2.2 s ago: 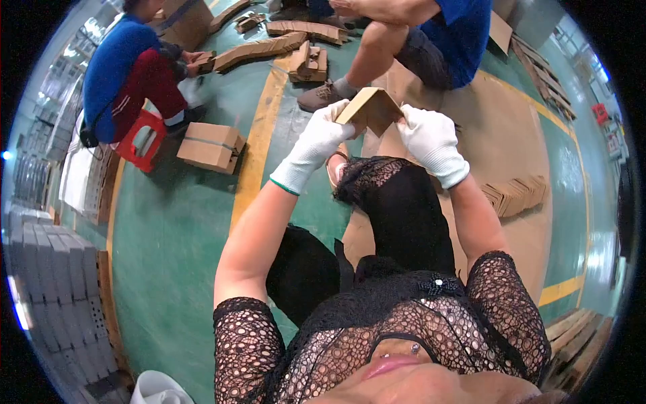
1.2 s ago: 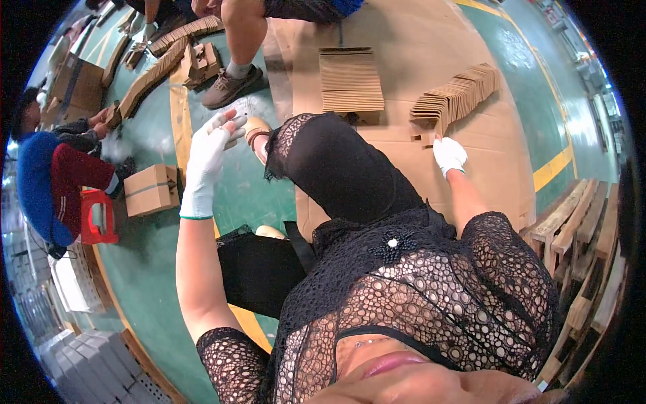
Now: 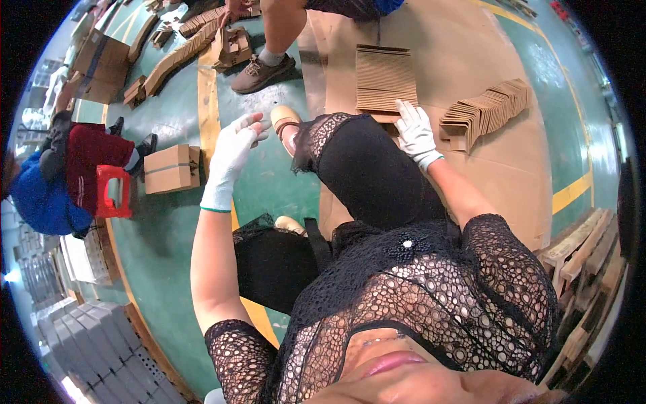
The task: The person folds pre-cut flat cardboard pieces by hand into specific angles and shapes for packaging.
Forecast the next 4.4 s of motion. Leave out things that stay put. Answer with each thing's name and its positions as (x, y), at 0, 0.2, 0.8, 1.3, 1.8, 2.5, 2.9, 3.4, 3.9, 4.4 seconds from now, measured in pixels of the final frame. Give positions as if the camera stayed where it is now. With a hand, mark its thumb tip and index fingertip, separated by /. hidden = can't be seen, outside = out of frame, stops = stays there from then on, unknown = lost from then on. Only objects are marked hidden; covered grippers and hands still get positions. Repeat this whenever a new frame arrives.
brown pre-cut cardboard piece: (385, 114) (386, 115) (271, 98) (240, 94) (237, 90) (228, 96) (232, 97) (285, 88) (335, 75) (451, 139)
left hand: (257, 123)/(259, 115) (266, 120)/(268, 110) (244, 119)/(253, 111) (228, 113)/(234, 102) (225, 111)/(224, 93) (231, 109)/(230, 97) (230, 112)/(222, 92) (269, 99)/(265, 71) (285, 98)/(278, 73) (256, 99)/(254, 88)
right hand: (403, 129)/(395, 114) (407, 114)/(404, 105) (308, 71)/(294, 61) (272, 86)/(271, 81) (273, 75)/(268, 70) (269, 95)/(253, 78) (265, 99)/(257, 80) (321, 105)/(333, 106) (366, 100)/(373, 101) (459, 153)/(464, 160)

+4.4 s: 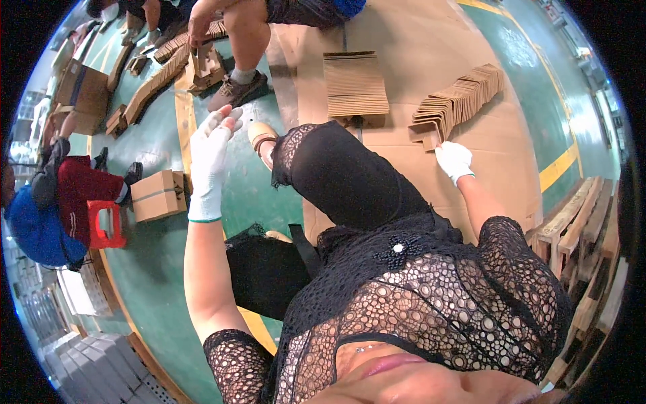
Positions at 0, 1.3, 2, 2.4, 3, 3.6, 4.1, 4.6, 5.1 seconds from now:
brown pre-cut cardboard piece: (426, 133) (425, 111) stops
brown pre-cut cardboard piece: hidden hidden hidden hidden hidden hidden hidden (264, 98) (224, 108)
left hand: (228, 118)/(226, 108) (239, 134)/(239, 126) (240, 136)/(241, 130) (239, 137)/(239, 130) (244, 139)/(244, 131) (242, 143)/(240, 134) (252, 141)/(251, 133) (234, 121)/(233, 106) (205, 147)/(211, 134)
right hand: (438, 146)/(444, 152) (432, 115)/(433, 102) (434, 107)/(438, 96) (432, 101)/(433, 95) (428, 94)/(431, 90) (404, 105)/(404, 77) (380, 131)/(372, 115) (302, 79)/(290, 71) (249, 76)/(235, 68)

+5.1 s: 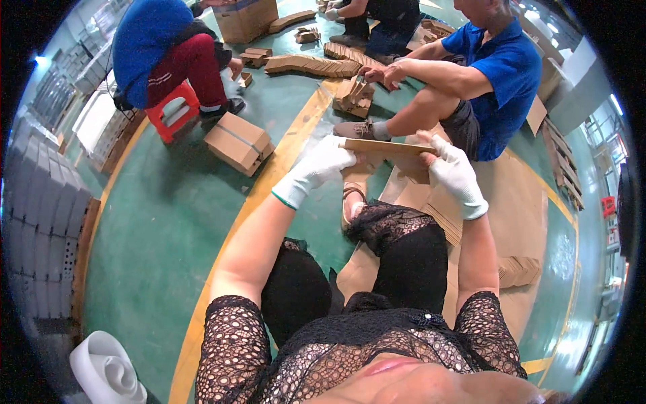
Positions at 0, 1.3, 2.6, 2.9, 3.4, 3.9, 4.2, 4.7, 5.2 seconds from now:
brown pre-cut cardboard piece: (390, 155) (412, 143) (429, 166) (472, 241) (476, 262) stops
left hand: (353, 162)/(360, 157) (366, 151)/(372, 136) (377, 150)/(379, 132) (377, 158)/(374, 141) (370, 158)/(369, 148) (370, 163)/(370, 154) (371, 166)/(370, 157) (370, 172)/(370, 164) (368, 173)/(369, 166)
right hand: (424, 155)/(421, 140) (411, 149)/(405, 140) (413, 179)/(415, 183) (456, 257)/(453, 264) (461, 274)/(457, 282) (465, 279)/(460, 285) (464, 280)/(460, 285) (462, 259)/(464, 261) (452, 262)/(458, 258)

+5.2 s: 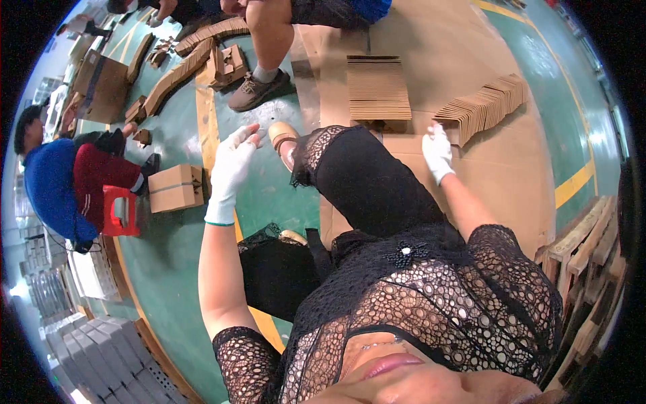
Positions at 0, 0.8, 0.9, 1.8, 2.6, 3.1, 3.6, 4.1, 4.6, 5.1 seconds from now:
brown pre-cut cardboard piece: hidden (361, 102) (324, 81) (210, 123) (224, 121) (424, 151) (446, 130) stops
left hand: (254, 136)/(255, 126) (263, 138)/(265, 127) (259, 128)/(253, 109) (221, 134)/(221, 113) (229, 129)/(227, 117) (254, 132)/(247, 116) (251, 134)/(249, 119) (255, 136)/(253, 124) (265, 138)/(265, 130) (274, 135)/(271, 112)
right hand: (425, 134)/(429, 125) (395, 107)/(392, 96) (366, 90)/(360, 79) (258, 106)/(245, 96) (273, 115)/(286, 109) (437, 164)/(442, 174) (458, 143)/(460, 152) (410, 150)/(412, 144) (398, 132)/(397, 121) (322, 97)/(304, 83)

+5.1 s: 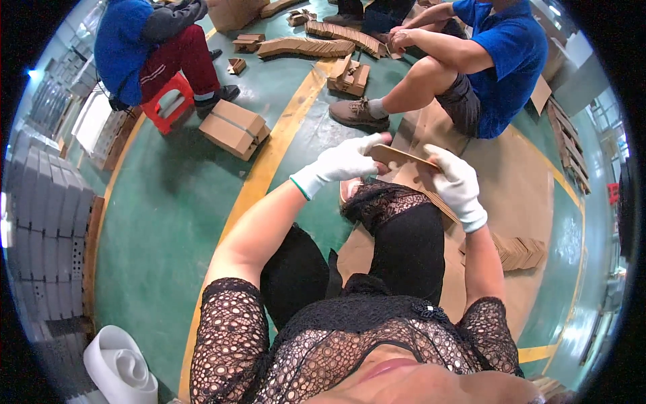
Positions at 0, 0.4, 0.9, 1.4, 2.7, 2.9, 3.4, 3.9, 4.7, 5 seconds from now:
brown pre-cut cardboard piece: (406, 163) (381, 139) (378, 130) (367, 129) (442, 166) (450, 245) (467, 256) stops
left hand: (379, 165)/(387, 147) (353, 139)/(367, 131) (359, 133)/(366, 119) (349, 131)/(353, 127) (376, 155)/(375, 127) (368, 150)/(368, 134) (368, 150)/(367, 139) (365, 146)/(365, 138) (365, 156)/(363, 140) (369, 162)/(367, 149)
right hand: (431, 169)/(430, 151) (417, 149)/(409, 140) (393, 149)/(391, 129) (383, 150)/(384, 125) (443, 188)/(442, 196) (451, 258)/(451, 266) (467, 269)/(464, 277) (467, 261)/(467, 268) (439, 227)/(445, 211) (443, 225)/(448, 211)

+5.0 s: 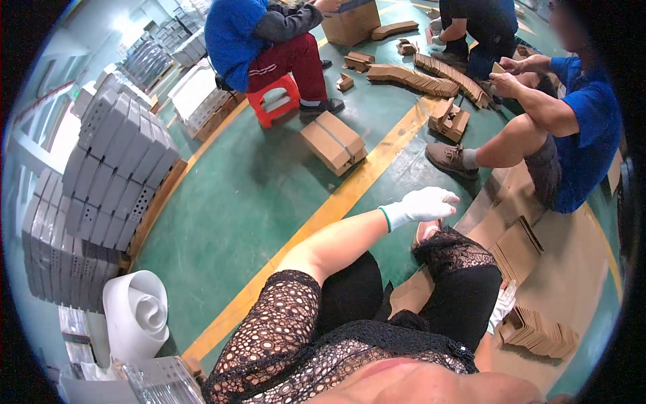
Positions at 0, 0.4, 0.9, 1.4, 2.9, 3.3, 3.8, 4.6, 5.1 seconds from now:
brown pre-cut cardboard piece: hidden (504, 280) (480, 201) (466, 196) (476, 180) (473, 178) (473, 178) (466, 178) (459, 182)
left hand: (454, 211)/(455, 199) (457, 216)/(459, 205) (456, 218)/(463, 197) (440, 195)/(452, 186) (460, 191)/(468, 178) (458, 188)/(464, 180) (459, 185)/(463, 174) (453, 184)/(460, 172) (447, 181)/(453, 171)
right hand: (500, 291)/(508, 279) (505, 298)/(510, 289) (514, 216)/(511, 206) (502, 203)/(497, 190) (490, 192)/(494, 175) (485, 194)/(491, 174) (484, 194)/(489, 175) (478, 198)/(486, 174) (466, 209)/(481, 172)

